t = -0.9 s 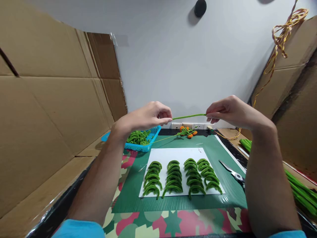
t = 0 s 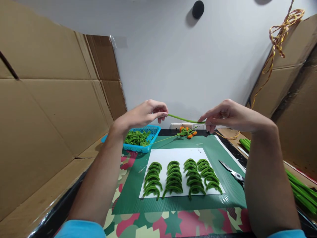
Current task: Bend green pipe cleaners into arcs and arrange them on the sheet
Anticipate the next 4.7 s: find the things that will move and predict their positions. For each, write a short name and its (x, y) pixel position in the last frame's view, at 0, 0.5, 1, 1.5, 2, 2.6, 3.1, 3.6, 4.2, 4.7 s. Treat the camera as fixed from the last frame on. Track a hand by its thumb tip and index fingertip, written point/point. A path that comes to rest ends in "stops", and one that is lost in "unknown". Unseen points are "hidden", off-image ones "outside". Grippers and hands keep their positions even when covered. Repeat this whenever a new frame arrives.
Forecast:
green pipe cleaner: (186, 120) (188, 116) (192, 116) (190, 118) (184, 119) (188, 114) stops
left hand: (168, 115)/(166, 120) (171, 115)/(169, 117) (180, 124)/(177, 130) (179, 125)/(176, 131) (183, 121)/(177, 130) (190, 122)/(186, 130) (191, 120)/(187, 125) (191, 121)/(189, 125) (188, 113)/(191, 116) (190, 115)/(188, 120)
right hand: (205, 123)/(199, 125) (205, 119)/(199, 119) (206, 115)/(202, 116) (199, 121)/(195, 121) (189, 120)/(190, 124) (186, 114)/(188, 114) (188, 112)/(192, 112) (194, 113)/(196, 113) (193, 108)/(196, 109) (193, 109)/(192, 110)

